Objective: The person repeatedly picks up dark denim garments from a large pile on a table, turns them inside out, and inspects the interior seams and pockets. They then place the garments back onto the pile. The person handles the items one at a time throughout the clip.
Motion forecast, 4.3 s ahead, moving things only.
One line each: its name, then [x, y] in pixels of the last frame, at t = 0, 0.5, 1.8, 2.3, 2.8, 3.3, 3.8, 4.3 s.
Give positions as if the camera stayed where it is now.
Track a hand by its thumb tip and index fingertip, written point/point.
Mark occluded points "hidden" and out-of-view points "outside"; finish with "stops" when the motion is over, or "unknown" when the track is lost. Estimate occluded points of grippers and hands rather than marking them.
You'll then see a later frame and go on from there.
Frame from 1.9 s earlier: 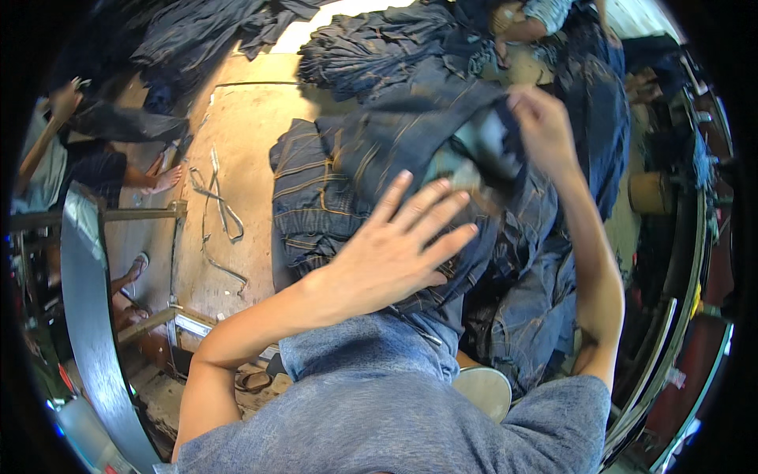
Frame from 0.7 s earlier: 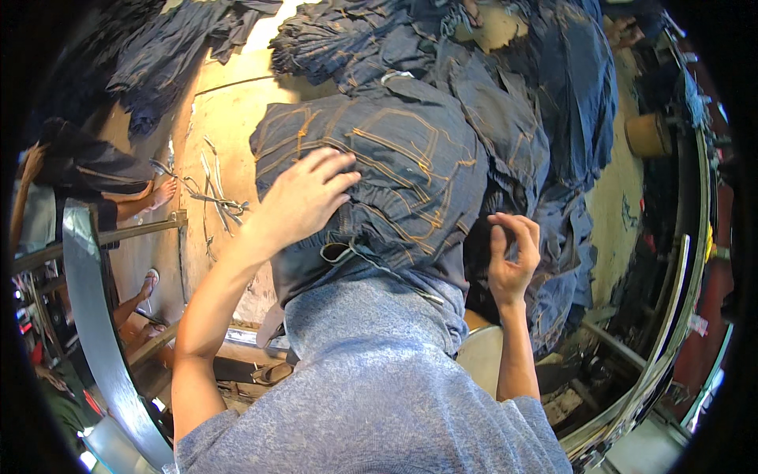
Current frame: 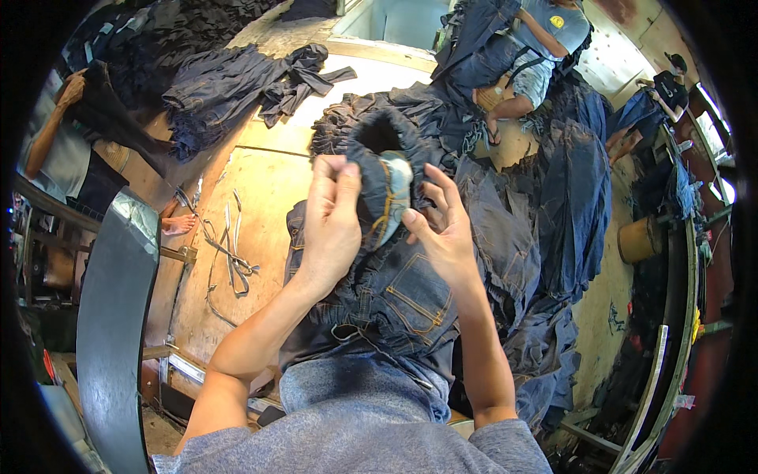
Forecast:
dark denim jeans: [381, 190] [383, 213] [480, 105] [545, 205] [583, 214] stops
dark denim jeans: [397, 290] [397, 290] [397, 290] [397, 290] [397, 290] [440, 258] [335, 90] [332, 190]
left hand: [346, 165]/[357, 168] [361, 221]/[359, 222] [331, 265]/[326, 237] [339, 308]/[351, 277] [371, 329]/[383, 283] [393, 253]/[397, 242] outside [252, 192]/[277, 174]
right hand: [404, 211]/[427, 170] [434, 193]/[425, 180] [527, 35]/[522, 34] [576, 198]/[567, 185] [453, 269]/[452, 256] [496, 268]/[488, 263] [450, 267]/[442, 259] [341, 274]/[394, 168]

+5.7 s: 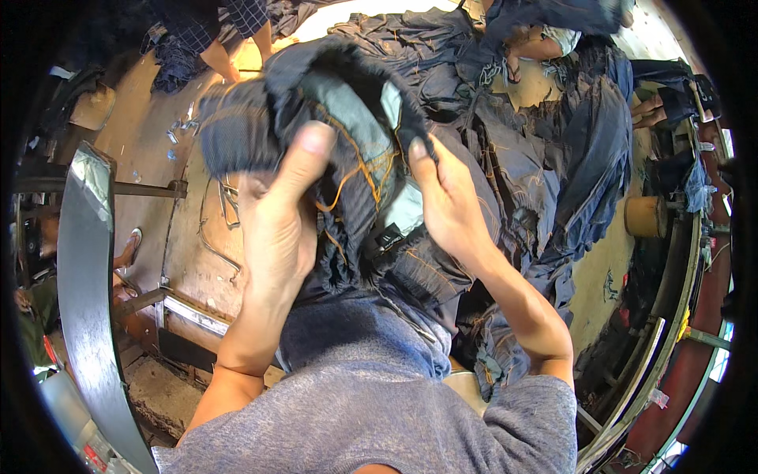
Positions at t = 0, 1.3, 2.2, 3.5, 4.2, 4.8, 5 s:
dark denim jeans: [349, 154] [417, 120] [589, 110] [608, 168] [608, 168] hidden hidden
dark denim jeans: [243, 130] [367, 165] [258, 175] [307, 121] [431, 148] [517, 179] [517, 179]
dark denim jeans: [426, 270] [426, 270] [426, 270] [426, 270] [426, 270] [437, 193] [430, 128]
left hand: [319, 144]/[304, 107] [331, 248]/[345, 111] [200, 181]/[210, 164] [266, 136]/[284, 121] [384, 284]/[418, 230] [403, 199]/[418, 178] [382, 65]/[385, 64]
right hand: [391, 164]/[396, 131] [430, 200]/[453, 132] [690, 137]/[698, 115] [365, 118]/[342, 82] unknown

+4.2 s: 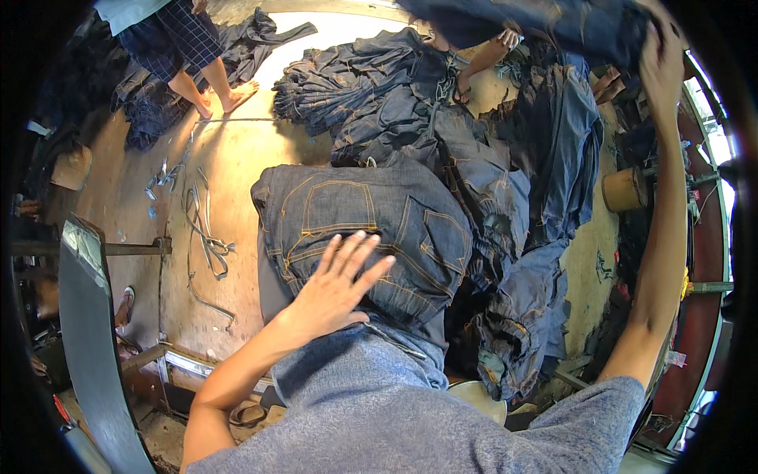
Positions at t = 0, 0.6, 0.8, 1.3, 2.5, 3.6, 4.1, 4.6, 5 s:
dark denim jeans: [393, 175] [484, 187] stops
dark denim jeans: [361, 225] [383, 218] [362, 158] [250, 14] [278, 221] [291, 220] [393, 63] [671, 231] [543, 335]
dark denim jeans: hidden hidden hidden hidden [298, 288] [298, 288] [298, 288] [304, 243] [303, 237]
left hand: [367, 313]/[389, 257] [369, 231]/[381, 208] [328, 108]/[331, 105] outside [270, 283]/[258, 289] [392, 265]/[375, 237] [326, 263]/[298, 221] [271, 275]/[261, 224] [259, 275]/[252, 226]

